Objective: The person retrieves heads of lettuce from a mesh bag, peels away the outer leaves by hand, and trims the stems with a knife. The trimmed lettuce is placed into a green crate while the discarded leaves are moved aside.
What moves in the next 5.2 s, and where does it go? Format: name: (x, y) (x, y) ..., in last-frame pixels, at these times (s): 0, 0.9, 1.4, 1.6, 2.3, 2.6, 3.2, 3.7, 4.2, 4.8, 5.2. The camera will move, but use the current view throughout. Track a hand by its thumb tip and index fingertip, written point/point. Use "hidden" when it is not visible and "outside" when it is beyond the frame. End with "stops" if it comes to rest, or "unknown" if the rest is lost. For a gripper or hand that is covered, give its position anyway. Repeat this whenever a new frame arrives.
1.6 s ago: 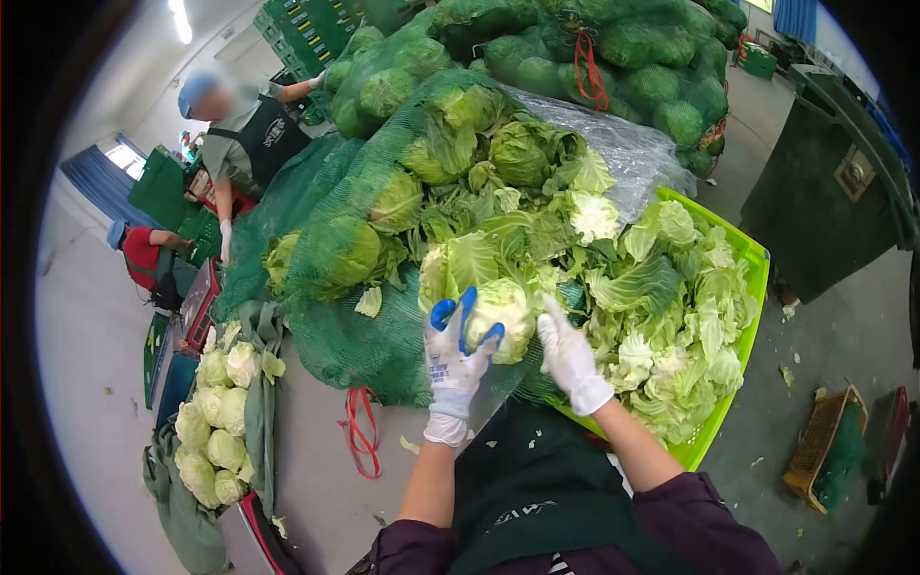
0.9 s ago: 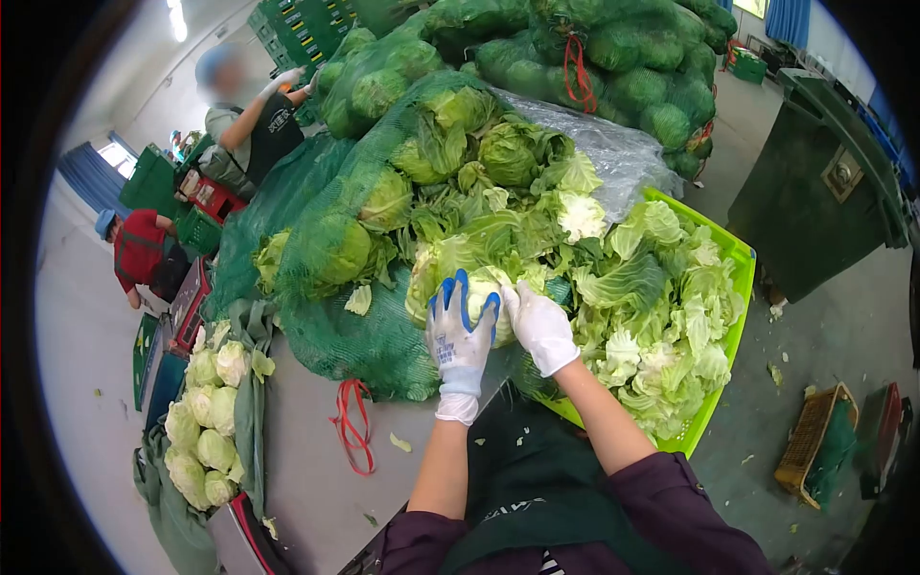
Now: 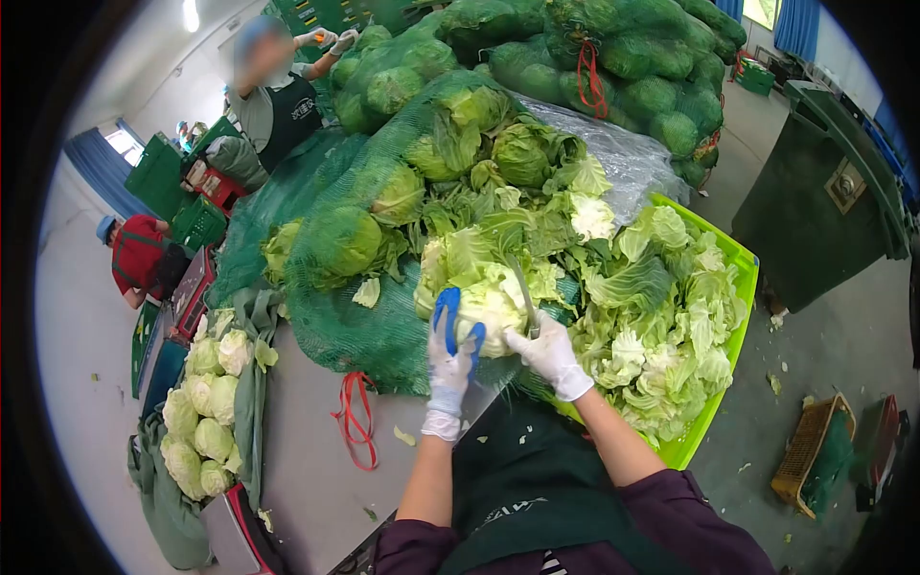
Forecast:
pale green lettuce head: (486, 315) (498, 329) (489, 322) (474, 315) (400, 309) (330, 342) (194, 372) (209, 354) stops
knife: (525, 299) (535, 312) (522, 310) (521, 300) (571, 283) hidden hidden hidden hidden (728, 252) (722, 217)
green mesh bag of lettuce: (374, 244) (374, 244) (374, 244) (374, 244) (374, 244) (374, 244) (374, 244) (374, 244) (406, 232) (410, 268) (387, 286)
left hand: (479, 332)/(447, 298) (508, 335)/(484, 291) (499, 326)/(468, 295) (460, 303)/(445, 282) (369, 313)/(408, 286) (268, 379)/(299, 328) (175, 394)/(182, 374) (279, 339)/(273, 295) (360, 389)/(359, 372) (323, 445)/(315, 430) (238, 455)/(227, 445)
right hand: (507, 330)/(520, 319) (556, 333)/(564, 327) (510, 348)/(532, 332) (526, 338)/(528, 330) (569, 306)/(572, 306) (702, 271)/(714, 267) (635, 278)/(643, 273) (521, 293)/(550, 232) (582, 281)/(596, 272) (715, 281)/(739, 271) (705, 249)/(722, 244)

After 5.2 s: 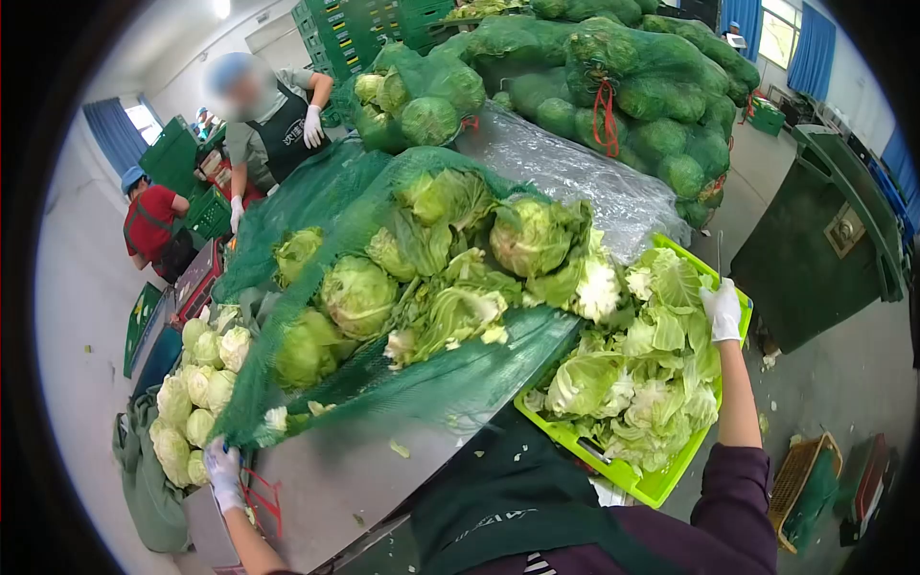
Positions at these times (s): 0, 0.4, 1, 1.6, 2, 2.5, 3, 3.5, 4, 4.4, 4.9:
knife: (719, 262) (616, 241) (582, 242) (559, 264) (580, 217) (679, 296) (677, 318) (604, 314) (473, 306) (476, 309) (483, 296)
large leafy lettuce head: (529, 236) (529, 236) (539, 244) (513, 258) (513, 258) (513, 258) (513, 258) (512, 271) (461, 335) (471, 330) (488, 319)
left hand: (231, 449)/(221, 438) (268, 340)/(266, 301) (547, 233)/(534, 211) (514, 368)/(520, 337) (653, 369)/(673, 356) (622, 339)/(621, 296) (645, 395)/(656, 365) (552, 285)/(549, 253) (461, 365)/(437, 319) (478, 346)/(447, 299) (472, 343)/(466, 308)
right hand: (700, 291)/(717, 287) (601, 270)/(607, 269) (552, 257)/(563, 272) (532, 276)/(547, 282) (577, 250)/(590, 249) (667, 317)/(687, 307) (670, 333)/(683, 329) (695, 321)/(706, 311) (469, 351)/(503, 282) (478, 344)/(500, 296) (579, 293)/(589, 295)

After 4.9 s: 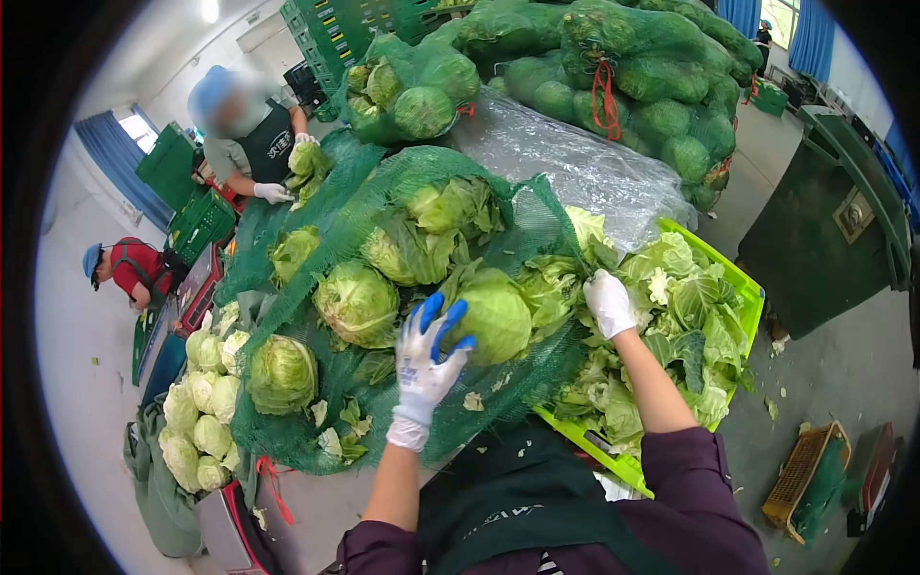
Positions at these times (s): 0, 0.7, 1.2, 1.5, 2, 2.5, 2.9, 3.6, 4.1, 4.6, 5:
knife: (480, 293) (488, 276) (505, 304) (516, 323) (500, 364) hidden hidden hidden (519, 312) (543, 258) (540, 268)
large leafy lettuce head: (487, 316) (483, 329) (458, 347) (460, 345) (455, 353) (455, 330) (465, 322) (479, 329) (473, 329) (478, 332) (467, 328)
left hand: (469, 344)/(462, 308) (493, 350)/(489, 322) (474, 357)/(456, 306) (482, 347)/(452, 299) (467, 356)/(438, 310) (424, 313)/(413, 285) (440, 296)/(441, 271) (472, 312)/(453, 282) (455, 311)/(440, 270) (481, 321)/(460, 286) (458, 325)/(423, 293)
right hand: (583, 284)/(593, 286) (505, 292)/(514, 288) (534, 303)/(547, 300) (530, 365)/(534, 338) (510, 389)/(517, 390) (516, 347)/(517, 346) (523, 332)/(521, 332) (515, 346)/(518, 358) (525, 338)/(520, 294) (555, 287)/(552, 281) (519, 339)/(530, 339)

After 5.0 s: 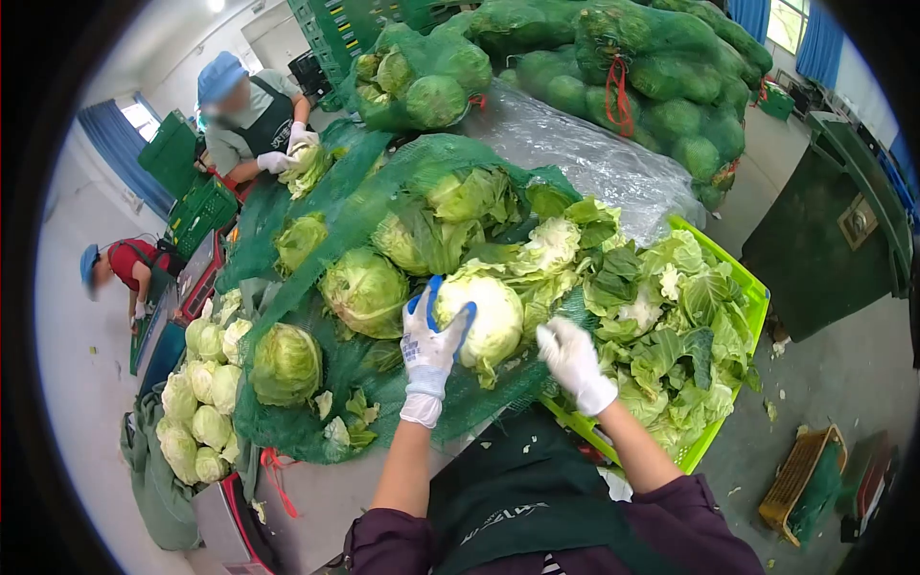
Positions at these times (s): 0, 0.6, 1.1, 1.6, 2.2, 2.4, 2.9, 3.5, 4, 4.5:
knife: (553, 260) (549, 276) (537, 272) (521, 267) (516, 277) (557, 263) (497, 309) (513, 300) (526, 293) hidden
large leafy lettuce head: (479, 319) (498, 322) (488, 332) (483, 345) (497, 323) (507, 326) (490, 324) (494, 321) (500, 339) (496, 326)
left hand: (474, 315)/(437, 281) (499, 316)/(486, 293) (483, 326)/(464, 300) (460, 343)/(440, 312) (489, 313)/(465, 291) (498, 307)/(474, 284) (502, 337)/(449, 288) (494, 329)/(462, 287) (476, 355)/(455, 325) (472, 308)/(469, 287)
right hand: (535, 331)/(544, 331) (556, 288)/(558, 298) (538, 307)/(552, 310) (510, 292)/(518, 289) (529, 297)/(537, 280) (560, 268)/(559, 289) (523, 324)/(527, 275) (542, 262)/(553, 261) (517, 333)/(523, 287) (554, 312)/(577, 290)

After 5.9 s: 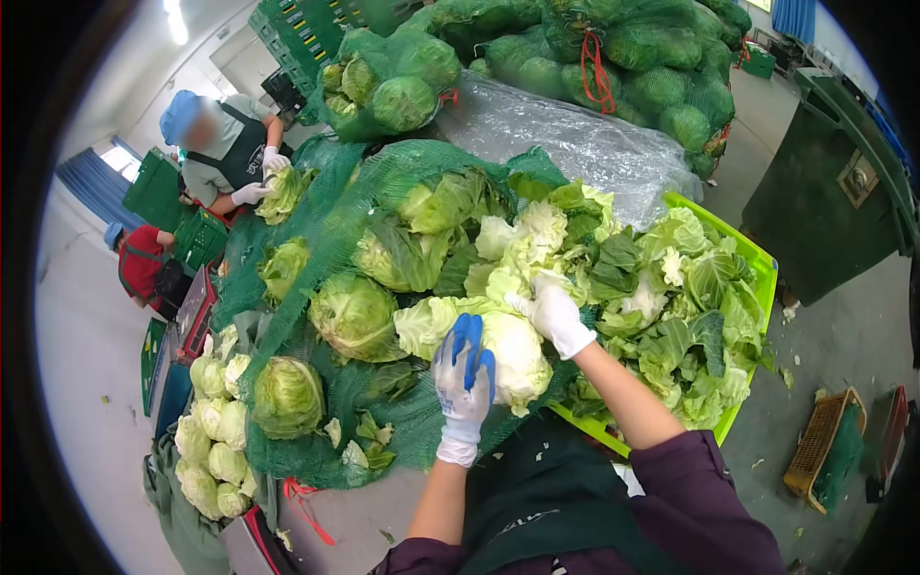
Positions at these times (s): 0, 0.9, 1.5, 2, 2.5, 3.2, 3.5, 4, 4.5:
knife: hidden (559, 306) (516, 260) (541, 304) (528, 297) (513, 288) (522, 279) (483, 306) hidden
large leafy lettuce head: (505, 358) (504, 345) (486, 354) (489, 352) (486, 354) (459, 383) (442, 420) (460, 402) (461, 403)
left hand: (484, 365)/(470, 342) (493, 324)/(485, 298) (455, 363)/(435, 339) (467, 346)/(449, 321) (466, 344)/(446, 318) (470, 401)/(437, 363) (452, 449)/(405, 411) (492, 424)/(442, 379) (483, 430)/(431, 385)
right hand: (505, 300)/(531, 283) (547, 358)/(538, 325) (526, 307)/(527, 288) (542, 325)/(565, 301) (518, 309)/(526, 319) (513, 311)/(533, 310) (504, 327)/(530, 293) (491, 333)/(509, 333) (470, 342)/(492, 333)

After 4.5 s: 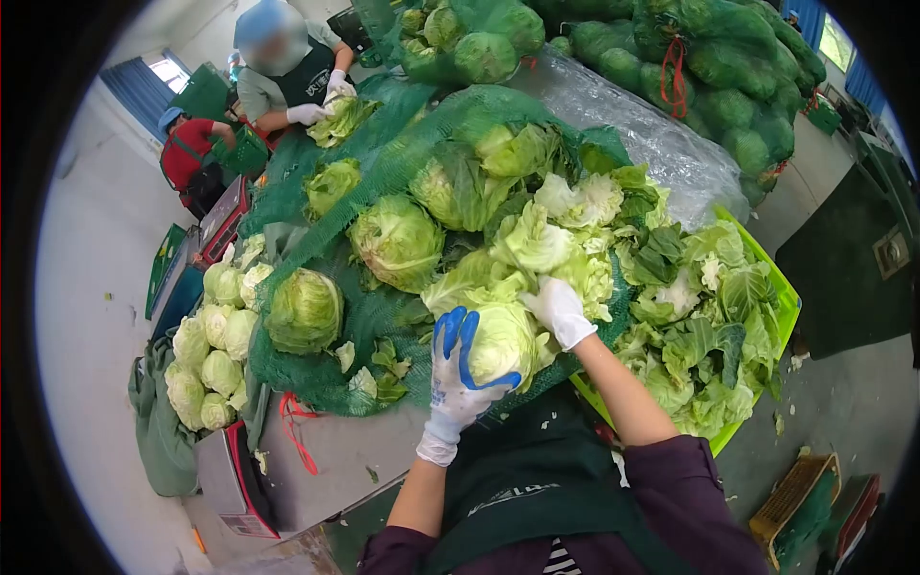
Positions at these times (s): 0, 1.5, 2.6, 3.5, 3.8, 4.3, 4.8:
knife: hidden (477, 288) (495, 303) (504, 261) (518, 261) (527, 290) (511, 298)
large leafy lettuce head: (496, 344) (470, 325) (489, 314) (489, 326) (462, 325) stops
left hand: (509, 377)/(472, 317) (483, 354)/(450, 296) (512, 354)/(472, 284) (515, 361)/(476, 300) (454, 347)/(430, 302) (439, 338)/(422, 303) (435, 342)/(422, 303)
right hand: (512, 290)/(533, 288) (480, 326)/(495, 275) (513, 327)/(532, 279) (500, 290)/(519, 271) (522, 283)/(535, 283) (509, 298)/(516, 299) (490, 307)/(495, 305)

